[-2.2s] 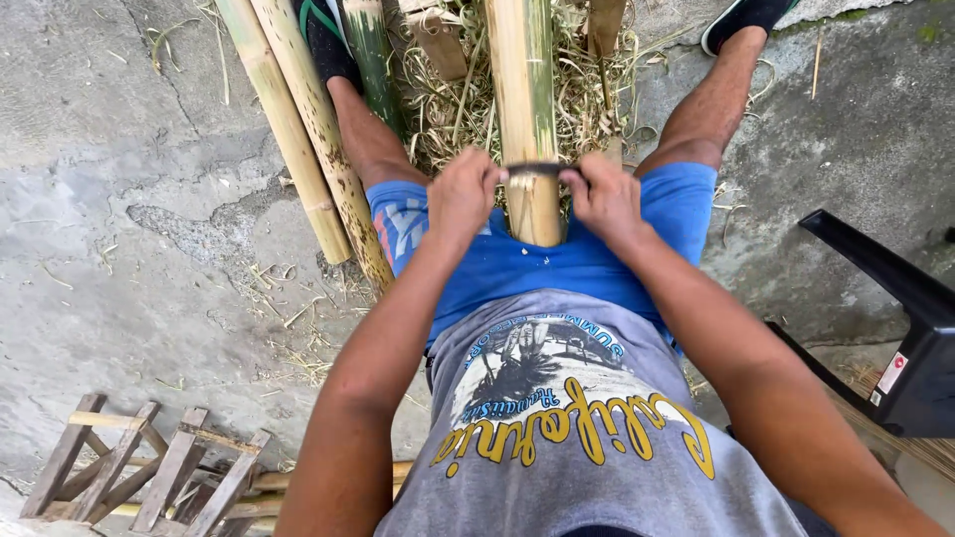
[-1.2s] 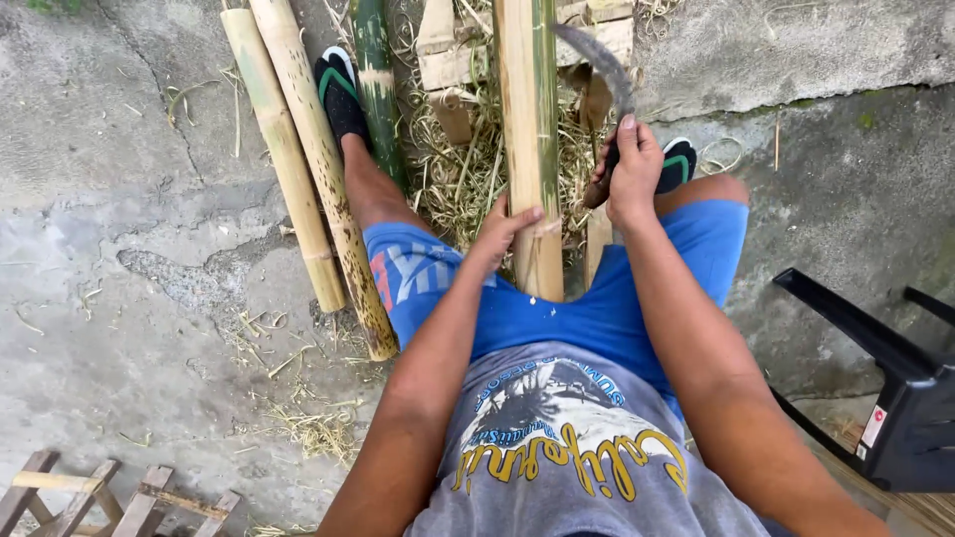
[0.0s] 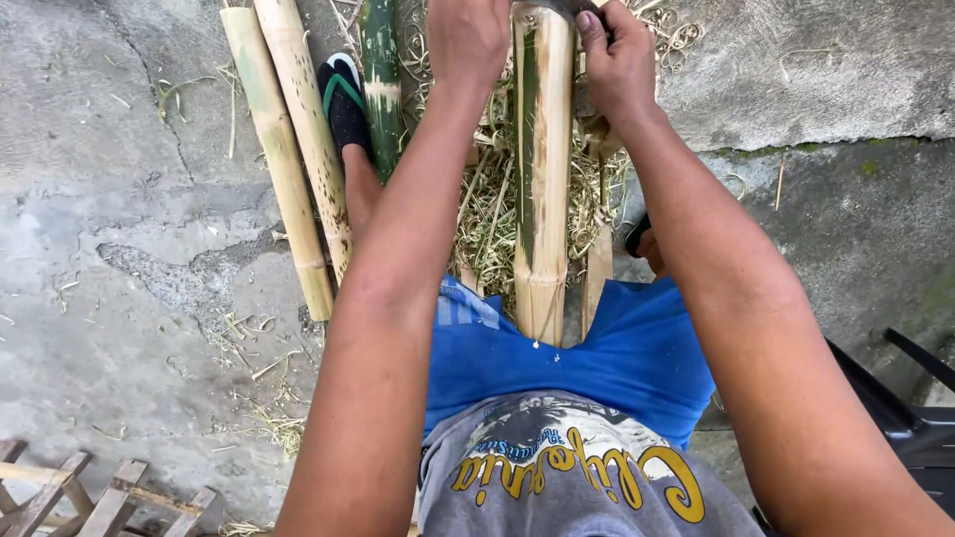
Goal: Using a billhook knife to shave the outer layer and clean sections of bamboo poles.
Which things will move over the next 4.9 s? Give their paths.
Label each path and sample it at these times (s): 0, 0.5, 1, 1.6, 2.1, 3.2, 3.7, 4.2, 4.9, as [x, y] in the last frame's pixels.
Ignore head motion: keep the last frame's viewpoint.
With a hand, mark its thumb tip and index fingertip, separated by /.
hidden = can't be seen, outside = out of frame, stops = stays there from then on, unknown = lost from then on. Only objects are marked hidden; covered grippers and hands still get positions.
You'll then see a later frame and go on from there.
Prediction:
curved billhook knife: [575, 7] [565, 83] [566, 257] [582, 112] hidden [560, 211] [558, 148] [556, 82] [549, 302]
right hand: [584, 14]/[589, 36] [580, 90]/[592, 113] [578, 261]/[593, 269] [599, 122]/[608, 138] [608, 48]/[610, 54] [581, 212]/[599, 221] [598, 25]/[605, 37] [573, 95]/[590, 114] [568, 297]/[584, 302]

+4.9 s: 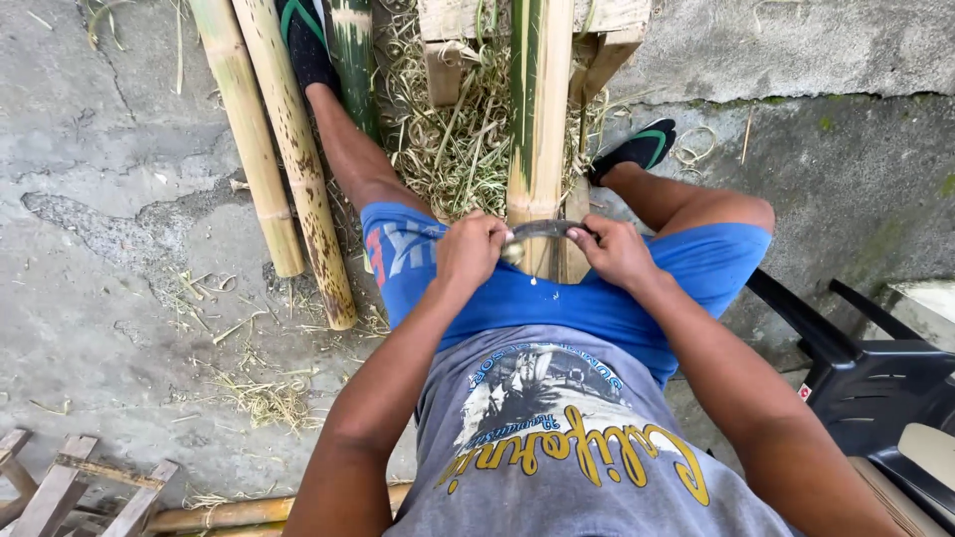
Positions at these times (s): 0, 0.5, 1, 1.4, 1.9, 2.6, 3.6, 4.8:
curved billhook knife: [555, 228] outside outside [567, 104] [550, 222] outside [543, 219] outside
partly shaved green bamboo pole: [539, 119] [539, 119] [539, 119] [539, 119] [539, 119] [539, 119] [539, 119] [525, 92]
left hand: [502, 219]/[501, 223] outside unknown
right hand: [574, 222]/[589, 228] outside outside [579, 111]/[604, 132] [564, 222]/[580, 227] outside [555, 228]/[575, 236] outside

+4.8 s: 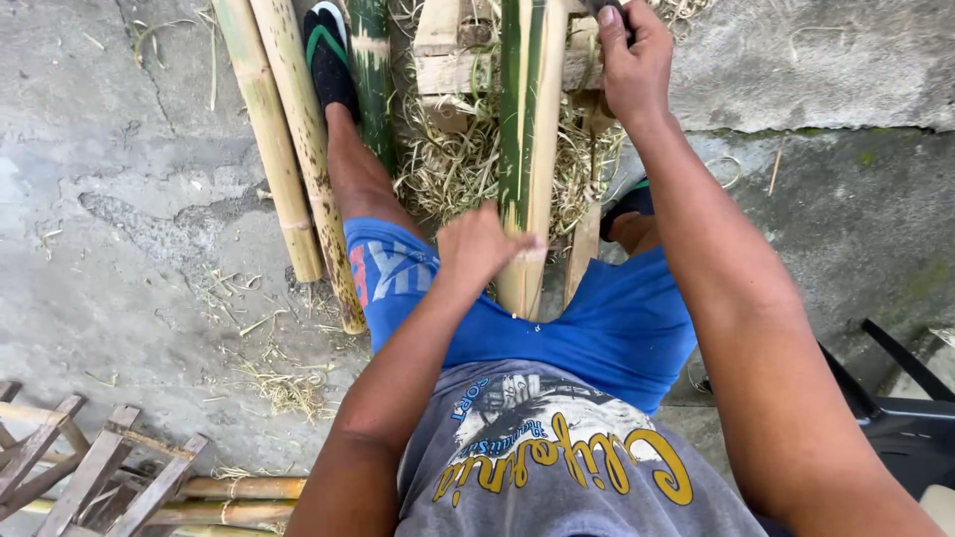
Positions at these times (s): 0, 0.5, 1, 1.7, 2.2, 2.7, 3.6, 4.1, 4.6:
curved billhook knife: [604, 6] outside [574, 13] [552, 246] [568, 171] [611, 43] [563, 258] [575, 107] [566, 151]
partly shaved green bamboo pole: [527, 149] [537, 167] stops
left hand: [539, 225]/[488, 205] outside outside/[485, 14] [506, 239]/[495, 242] [504, 166]/[508, 162] unknown
right hand: [609, 12]/[608, 38] outside/[581, 5] [583, 33]/[579, 47] [563, 250]/[583, 260] [585, 174]/[598, 186] [604, 29]/[608, 42] [575, 268]/[589, 274] [595, 113]/[602, 135] [611, 25]/[614, 42]

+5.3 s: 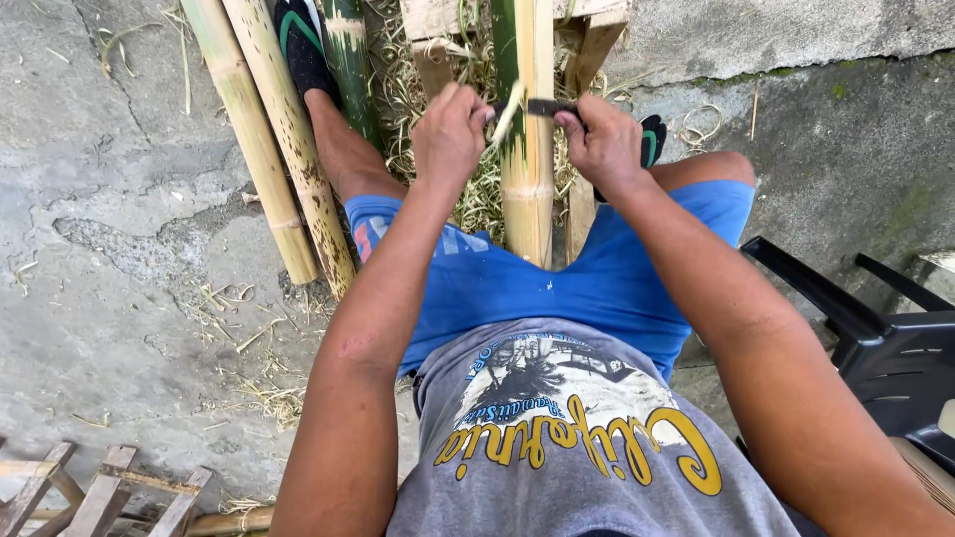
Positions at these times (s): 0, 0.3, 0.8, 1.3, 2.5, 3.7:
curved billhook knife: [549, 107] [540, 178] [548, 78] outside [554, 206] [551, 173]
left hand: [492, 105]/[474, 115] [487, 185]/[475, 190] [480, 77]/[478, 89] unknown
right hand: [559, 111]/[585, 126] [553, 187]/[579, 196] [567, 82]/[582, 94] outside [567, 207]/[580, 209] [566, 183]/[577, 191]

